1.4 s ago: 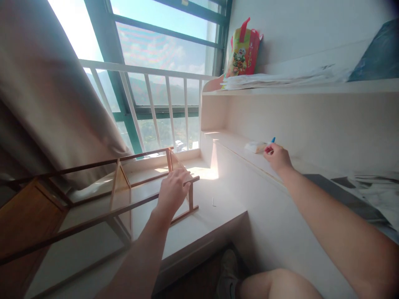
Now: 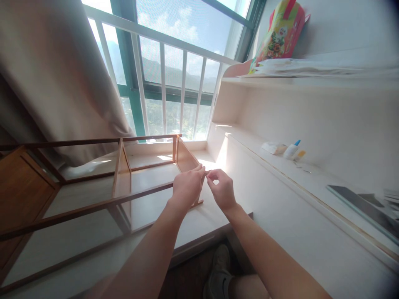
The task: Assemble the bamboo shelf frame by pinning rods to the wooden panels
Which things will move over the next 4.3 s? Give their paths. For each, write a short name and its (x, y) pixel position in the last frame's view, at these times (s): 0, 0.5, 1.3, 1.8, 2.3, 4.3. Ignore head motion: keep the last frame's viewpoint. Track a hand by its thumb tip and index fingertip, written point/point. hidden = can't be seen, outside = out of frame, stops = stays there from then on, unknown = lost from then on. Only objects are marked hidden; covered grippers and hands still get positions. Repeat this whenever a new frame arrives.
right hand: (210, 178)/(209, 179) (209, 176)/(209, 178) (210, 172)/(206, 182) (210, 172)/(205, 183) (209, 173)/(204, 183) outside/(287, 289)

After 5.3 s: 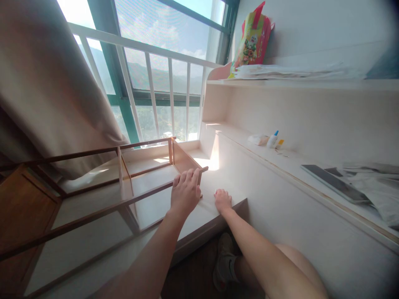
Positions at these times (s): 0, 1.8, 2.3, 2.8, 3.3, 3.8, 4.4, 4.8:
metal hex key: hidden hidden (231, 250) (232, 187) (242, 177) (235, 177) (234, 174) (232, 176)
left hand: (197, 186)/(200, 171) outside (204, 193)/(207, 173) unknown
right hand: (216, 195)/(215, 196) (243, 297)/outside (233, 254)/(232, 255) (232, 190)/(232, 194) (242, 179)/(242, 185) (235, 182)/(237, 186) stops

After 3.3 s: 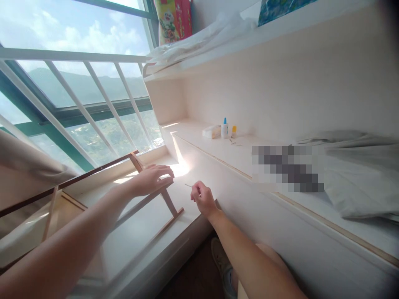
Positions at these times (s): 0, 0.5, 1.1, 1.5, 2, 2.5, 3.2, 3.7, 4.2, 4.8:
metal hex key: (190, 186) (174, 193) stops
left hand: (173, 180)/(174, 182) (174, 179)/(170, 190) (177, 180)/(164, 188) (176, 180)/(161, 187) (176, 180)/(164, 188) (177, 179)/(165, 189) (176, 180)/(165, 188) (176, 180)/(166, 189) (176, 180)/(162, 185) (173, 185)/(165, 187)
right hand: (193, 188)/(194, 195) (178, 197)/(181, 202) (177, 193)/(180, 197) (177, 196)/(180, 201) (177, 196)/(181, 202) (175, 198)/(179, 204) (173, 196)/(180, 201) (172, 198)/(184, 199) (172, 190)/(180, 204) (173, 191)/(179, 207)

